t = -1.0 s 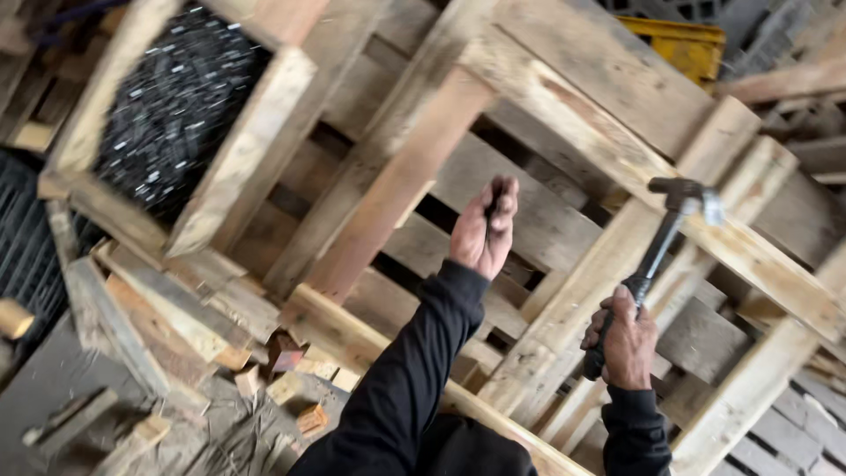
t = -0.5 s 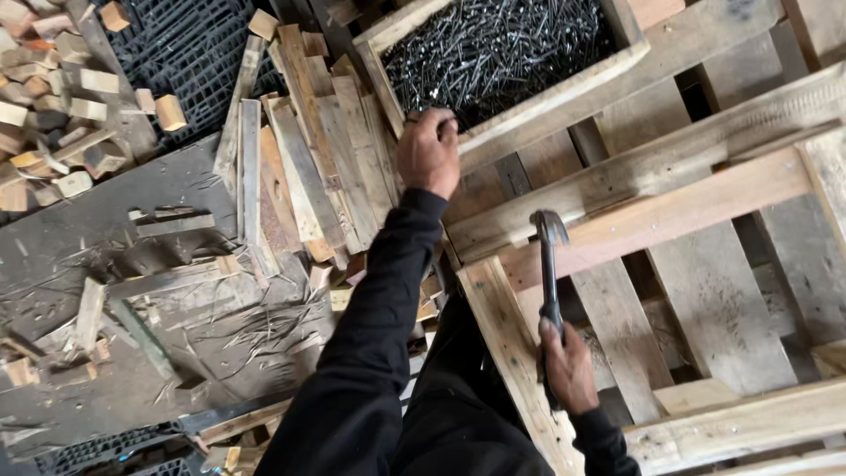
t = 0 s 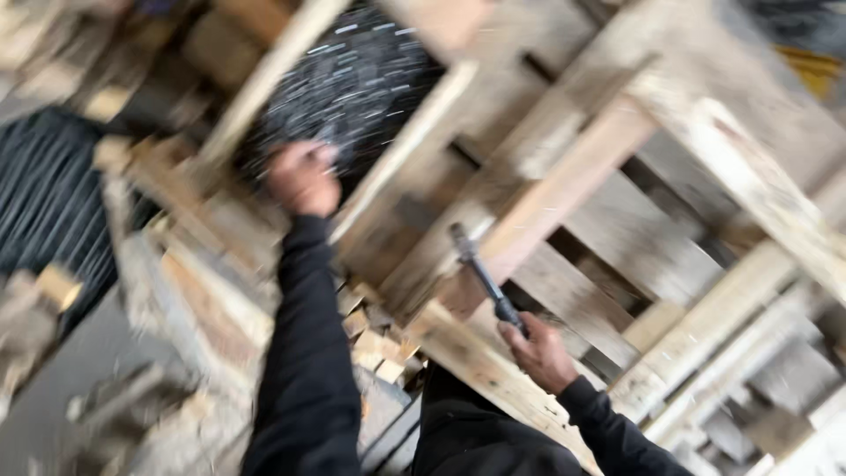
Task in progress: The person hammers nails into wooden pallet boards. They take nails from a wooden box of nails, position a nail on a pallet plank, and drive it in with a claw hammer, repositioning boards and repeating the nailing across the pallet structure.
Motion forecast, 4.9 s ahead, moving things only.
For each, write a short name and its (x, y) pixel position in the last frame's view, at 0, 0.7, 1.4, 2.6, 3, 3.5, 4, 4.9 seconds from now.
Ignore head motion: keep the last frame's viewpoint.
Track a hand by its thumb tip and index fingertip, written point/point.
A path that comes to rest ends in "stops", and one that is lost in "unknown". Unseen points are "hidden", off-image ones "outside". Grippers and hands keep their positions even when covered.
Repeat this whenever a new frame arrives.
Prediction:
claw hammer: (486, 282) (553, 281) (696, 234) outside (811, 131) (763, 133) (749, 124) (677, 169)
handful of dark nails: (317, 155) (386, 202) (599, 93) (591, 106) (569, 99) (545, 92) (543, 95) (539, 83)
left hand: (326, 150)/(323, 156) (373, 164)/(380, 166) (617, 94)/(615, 88) (602, 94)/(604, 74) (547, 75)/(548, 85) (551, 81)/(540, 88) (535, 90)/(532, 89) (547, 81)/(539, 76)
right hand: (501, 325)/(507, 334) (553, 331)/(547, 341) (673, 275)/(662, 279) outside/(804, 224) (764, 213)/(747, 217) (758, 224)/(737, 229) (763, 197)/(734, 208) (700, 192)/(672, 215)

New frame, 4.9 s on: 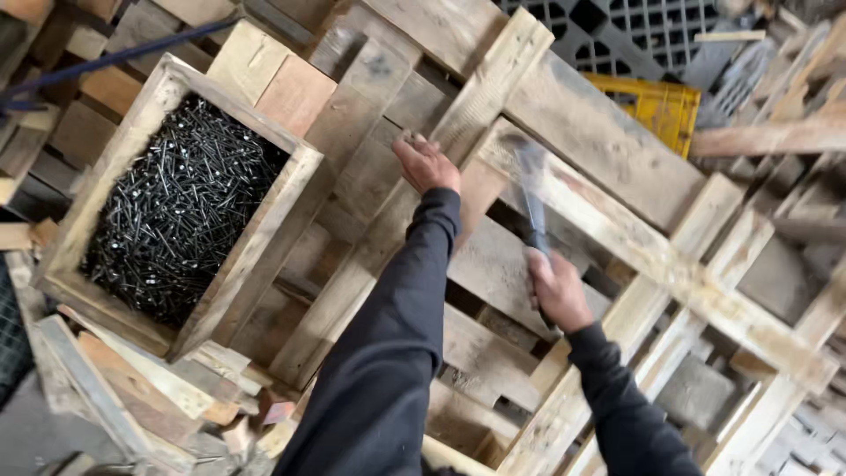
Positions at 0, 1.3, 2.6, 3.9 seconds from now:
claw hammer: (535, 218) outside outside (804, 456)
handful of dark nails: (414, 139) (751, 361) (759, 315) (756, 326)
left hand: (418, 137)/(414, 132) (763, 373)/(760, 367) (761, 317)/(759, 319) (752, 333)/(750, 329)
right hand: (557, 239)/(538, 262) outside outside outside

